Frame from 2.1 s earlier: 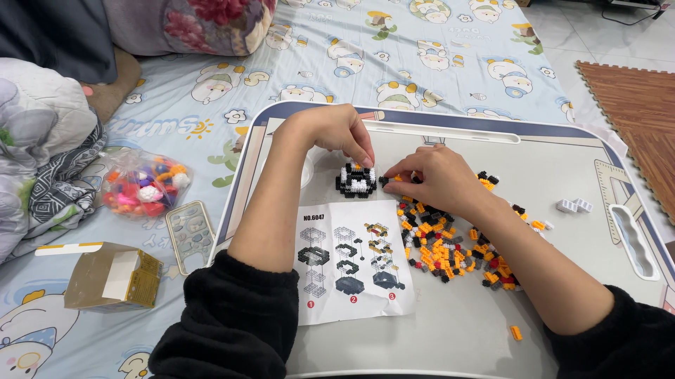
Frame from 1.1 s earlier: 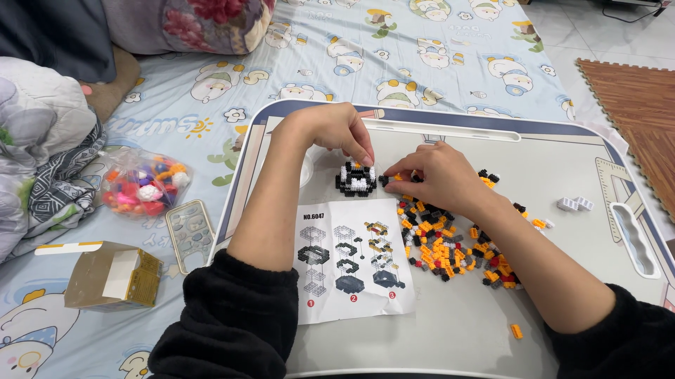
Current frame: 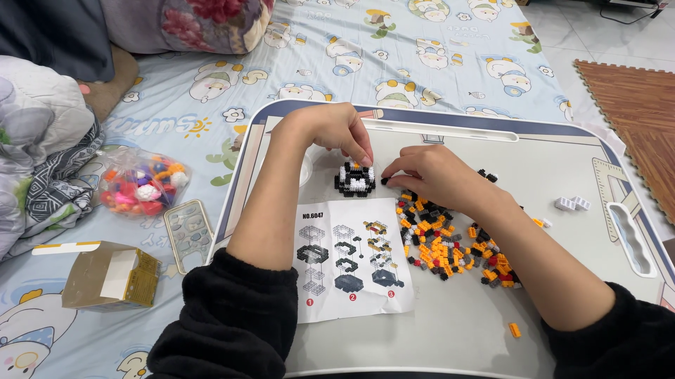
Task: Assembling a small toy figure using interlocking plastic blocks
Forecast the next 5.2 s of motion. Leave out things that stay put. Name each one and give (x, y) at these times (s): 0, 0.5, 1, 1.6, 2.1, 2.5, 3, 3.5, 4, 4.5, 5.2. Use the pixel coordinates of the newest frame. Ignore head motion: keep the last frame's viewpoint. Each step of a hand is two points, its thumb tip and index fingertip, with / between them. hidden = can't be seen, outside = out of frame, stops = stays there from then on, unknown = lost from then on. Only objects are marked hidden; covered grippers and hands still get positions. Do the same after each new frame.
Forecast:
small black block: (384, 181) (383, 177) (387, 176) (385, 177) (385, 177) (385, 172) (388, 161) (391, 157) (392, 161) (393, 165) (383, 171)
left hand: (367, 167)/(371, 158) (367, 166)/(370, 158) (367, 166)/(371, 158) (368, 167)/(371, 157) (368, 168)/(373, 158) (368, 168)/(372, 157) (370, 162)/(373, 155) (397, 155)/(400, 152) (391, 160)/(401, 147) (392, 166)/(403, 154) (385, 171)/(401, 154)
right hand: (391, 182)/(388, 178) (386, 176)/(385, 171) (390, 183)/(387, 173) (391, 178)/(390, 172) (390, 180)/(389, 174) (389, 176)/(386, 168) (391, 165)/(392, 156) (393, 161)/(398, 150) (396, 168)/(391, 148) (394, 173)/(395, 155) (397, 172)/(393, 163)

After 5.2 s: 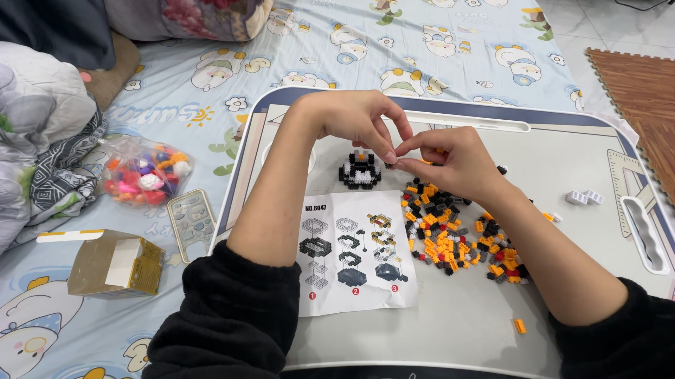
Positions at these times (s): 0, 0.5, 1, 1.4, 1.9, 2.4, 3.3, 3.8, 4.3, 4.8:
small black block: (389, 164) (389, 168) (387, 169) (387, 172) (386, 171) (386, 171) (392, 157) (393, 133) (391, 142) (389, 145)
left hand: (391, 165)/(408, 147) (390, 168)/(406, 154) (378, 136)/(393, 133) (376, 135)/(390, 134) (379, 132)/(392, 133) (380, 131)/(390, 134) (394, 133)/(396, 134) (399, 131)/(398, 126) (386, 148)/(396, 134) (384, 153)/(394, 134)
right hand: (403, 166)/(399, 156) (403, 170)/(400, 160) (402, 172)/(397, 165) (401, 175)/(396, 169) (400, 175)/(396, 169) (400, 175)/(396, 169) (407, 161)/(402, 153) (408, 137)/(406, 127) (429, 136)/(414, 134) (417, 133)/(404, 127)

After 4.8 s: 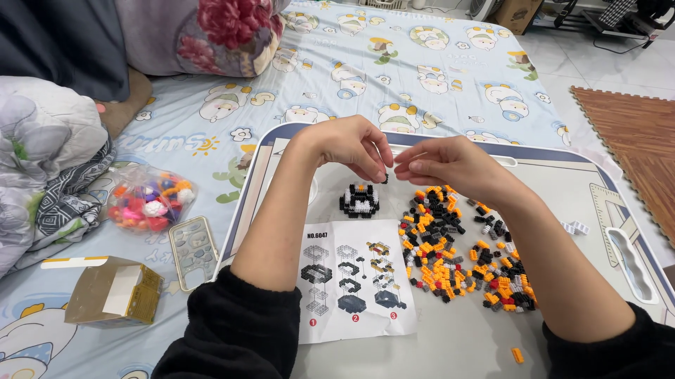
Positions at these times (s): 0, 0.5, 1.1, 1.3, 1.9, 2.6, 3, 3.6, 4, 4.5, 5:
small black block: (385, 178) (385, 178) (385, 176) (386, 173) (391, 169) (396, 172) (392, 177) (387, 196) (384, 197) stops
small orange block: hidden hidden (401, 166) (395, 166) (393, 163) (394, 165) (389, 170) (384, 192) (383, 192) (383, 195) (378, 196)
left hand: (380, 185)/(390, 168) (380, 184)/(387, 169) (378, 181)/(382, 168) (380, 177)/(385, 165) (384, 174)/(385, 161) (388, 176)/(388, 163) (387, 182)/(392, 164) (373, 179)/(378, 171) (370, 194)/(374, 187) (372, 194)/(380, 193) (357, 194)/(361, 185)
right hand: (410, 167)/(399, 161) (409, 165)/(400, 155) (402, 168)/(395, 163) (397, 167)/(388, 162) (392, 163)/(387, 159) (391, 165)/(389, 159) (391, 170)/(388, 163) (394, 203)/(386, 185) (392, 206)/(387, 189) (393, 207)/(388, 195) (390, 207)/(384, 195)

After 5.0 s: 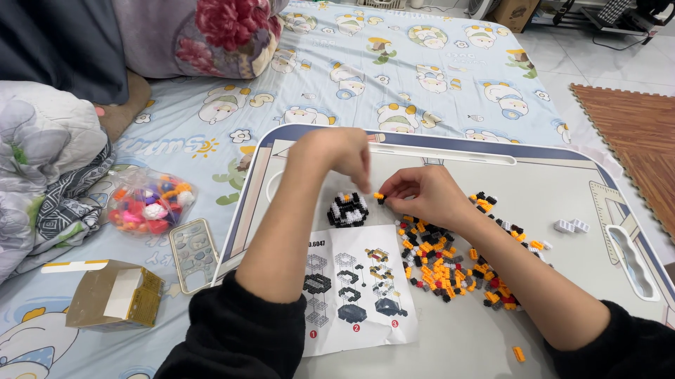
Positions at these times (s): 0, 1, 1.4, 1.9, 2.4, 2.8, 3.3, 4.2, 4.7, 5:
small black block: (381, 200) (375, 203) (377, 202) (375, 202) (376, 202) (376, 202) (375, 203) (378, 203) (386, 191) (387, 187)
small orange block: (379, 196) (373, 198) (374, 198) (373, 197) (374, 198) (373, 198) (372, 200) (375, 198) (383, 186) (385, 182)
left hand: (358, 194)/(362, 185) (348, 197)/(358, 183) (349, 197)/(358, 183) (347, 198)/(357, 181) (346, 197)/(358, 181) (347, 197)/(357, 182) (348, 197)/(358, 183) (347, 198)/(358, 183) (372, 187)/(376, 177) (378, 188)/(380, 180)
right hand: (390, 207)/(384, 195) (383, 205)/(376, 195) (383, 206)/(376, 193) (382, 205)/(377, 194) (383, 204)/(380, 195) (383, 206)/(379, 193) (381, 206)/(375, 194) (381, 204)/(378, 193) (391, 189)/(388, 184) (393, 184)/(391, 178)

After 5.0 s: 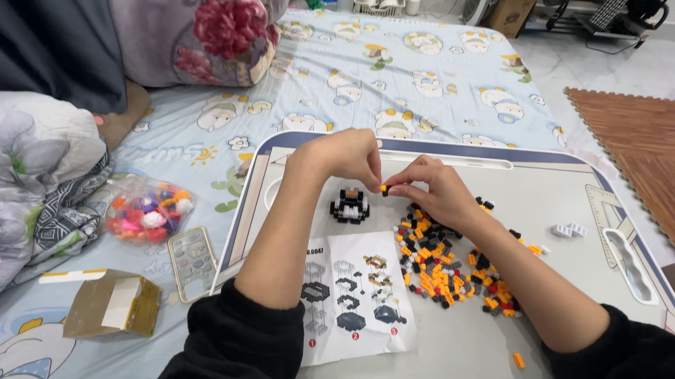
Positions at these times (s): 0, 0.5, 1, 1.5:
small black block: (385, 193) (385, 188) (378, 207) (380, 206)
small orange block: (383, 188) (384, 183) (375, 203) (374, 205)
left hand: (376, 195)/(378, 187) (376, 191)/(380, 183) (361, 194)/(365, 187) (359, 194)/(362, 184)
right hand: (390, 190)/(388, 184) (392, 187)/(389, 182) (382, 208)/(382, 200) (389, 204)/(390, 195)

